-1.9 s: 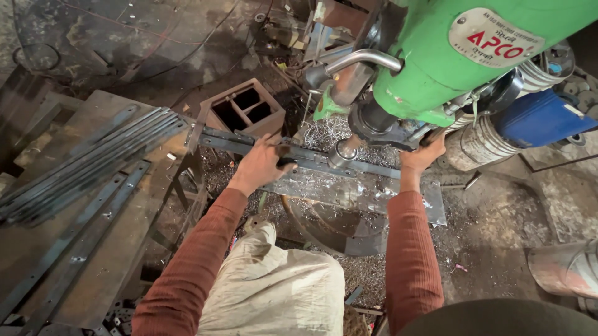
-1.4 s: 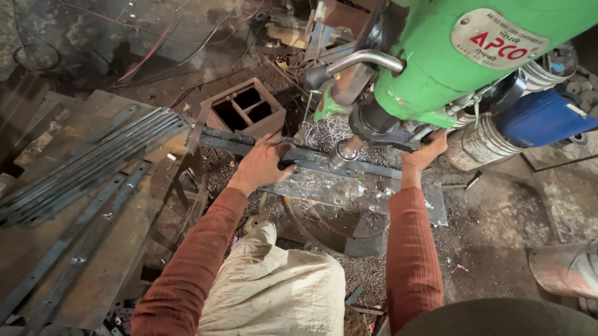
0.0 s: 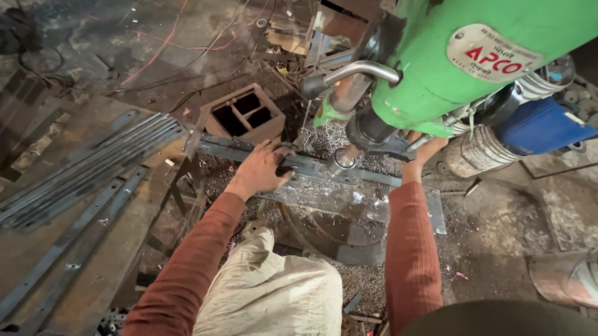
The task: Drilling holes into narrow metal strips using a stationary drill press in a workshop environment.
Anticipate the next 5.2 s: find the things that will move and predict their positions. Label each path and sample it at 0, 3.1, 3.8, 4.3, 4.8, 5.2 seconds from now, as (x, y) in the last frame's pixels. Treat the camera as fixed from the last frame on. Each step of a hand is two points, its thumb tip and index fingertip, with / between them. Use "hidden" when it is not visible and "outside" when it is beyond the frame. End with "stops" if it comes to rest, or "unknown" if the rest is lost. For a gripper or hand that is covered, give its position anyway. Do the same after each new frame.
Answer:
narrow flat steel strip: (278, 162) hidden (284, 168) (291, 164) (309, 196) (278, 223)
chrome drill press feed lever: (422, 141) hidden (453, 150) (464, 145) stops
left hand: (292, 174)/(290, 151) (241, 155)/(227, 155) (246, 158)/(241, 136) (230, 162)/(228, 145) (264, 217)/(268, 202) (233, 252)/(231, 240)
right hand: (421, 115)/(420, 120) outside (434, 166)/(434, 173) (442, 167)/(442, 160) (441, 165)/(440, 163) (443, 166)/(441, 165)

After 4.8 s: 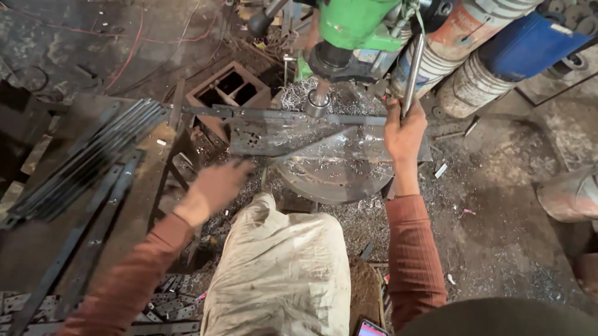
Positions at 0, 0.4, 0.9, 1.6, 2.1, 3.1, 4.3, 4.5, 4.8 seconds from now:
narrow flat steel strip: (285, 156) (259, 183) (241, 204) (291, 220) (324, 232) (275, 201) (283, 129) (281, 127) (281, 125)
left hand: (246, 181)/(248, 168) (220, 212)/(219, 204) (231, 226)/(229, 212) (284, 245)/(282, 241) (312, 253)/(314, 244) (268, 217)/(268, 211) (248, 136)/(245, 126) (244, 130)/(235, 116) (245, 128)/(230, 114)

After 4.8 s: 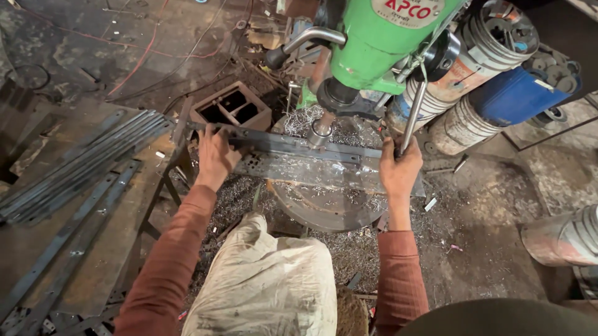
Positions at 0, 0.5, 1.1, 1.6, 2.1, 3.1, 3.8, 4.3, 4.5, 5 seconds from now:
chrome drill press feed lever: (414, 115) (411, 116) (413, 118) (412, 119) (409, 118) (407, 118) (402, 121) (394, 120) stops
left hand: (247, 148)/(234, 133) (251, 149)/(240, 141) (251, 153)/(237, 143) (250, 159)/(238, 146) (251, 158)/(241, 150) (263, 160)/(246, 142) (262, 161)/(246, 141) (251, 163)/(245, 141) (251, 165)/(242, 142) (254, 160)/(240, 142)
right hand: (390, 138)/(394, 139) (385, 134)/(389, 143) (387, 129)/(388, 140) (392, 129)/(390, 130) (388, 121)/(391, 120) (379, 120)/(397, 107) (384, 122)/(405, 107) (381, 108)/(394, 107) (386, 107)/(391, 113) (394, 107)/(400, 106)

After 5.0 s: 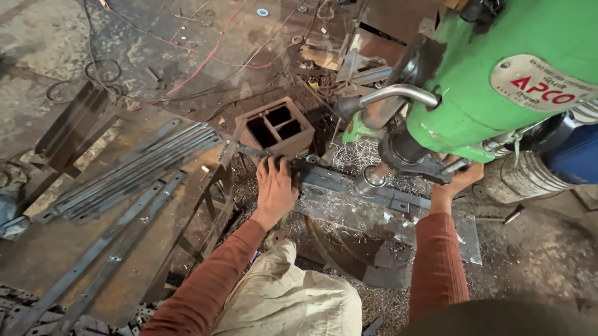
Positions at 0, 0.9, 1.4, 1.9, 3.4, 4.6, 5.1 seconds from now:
narrow flat steel strip: (324, 182) (326, 187) (322, 181) (322, 180) (329, 179) (302, 193) (295, 195)
chrome drill press feed lever: (457, 165) (457, 168) (486, 179) (491, 184) (473, 181) (470, 183) (468, 185)
left hand: (296, 179)/(285, 159) (295, 184)/(293, 163) (290, 178)/(284, 159) (267, 157)/(260, 159) (261, 167)/(260, 161) (236, 187)/(245, 184) (223, 189)/(231, 186)
right hand: (458, 147)/(464, 147) (457, 134)/(463, 135) (463, 198)/(461, 202) (467, 204)/(466, 208) (457, 188)/(467, 180) (446, 202)/(448, 213) (444, 204)/(447, 211)

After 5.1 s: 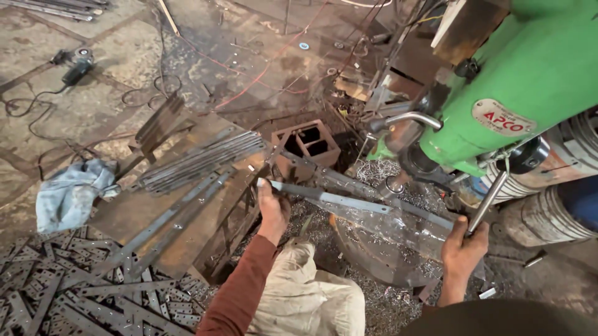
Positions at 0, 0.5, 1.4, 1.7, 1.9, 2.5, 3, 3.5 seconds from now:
narrow flat steel strip: (325, 197) (252, 178) (238, 188) (265, 212) (278, 209) (216, 207) (291, 200) (305, 198)
left hand: (264, 182)/(271, 181) (201, 166)/(212, 159) (236, 198)/(226, 192) (249, 220)/(250, 204) (266, 218)/(271, 204) (216, 218)/(215, 210) (286, 208)/(289, 196) (293, 201)/(298, 198)

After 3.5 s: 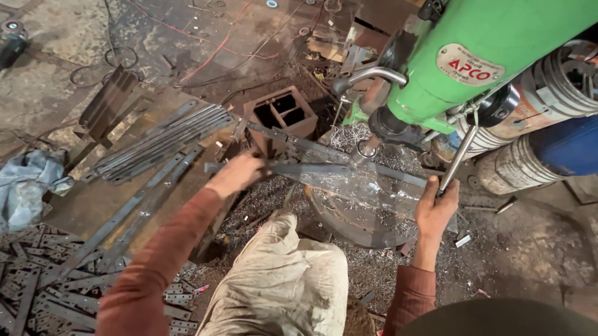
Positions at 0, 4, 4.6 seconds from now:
narrow flat steel strip: (278, 169) (311, 141) (326, 141)
chrome drill press feed lever: (458, 158) hidden (498, 138)
left hand: (266, 174)/(272, 170) (319, 158)/(315, 131) (313, 146)/(304, 116)
right hand: (435, 177)/(437, 185) (434, 139)/(450, 145) (462, 157)/(466, 162)

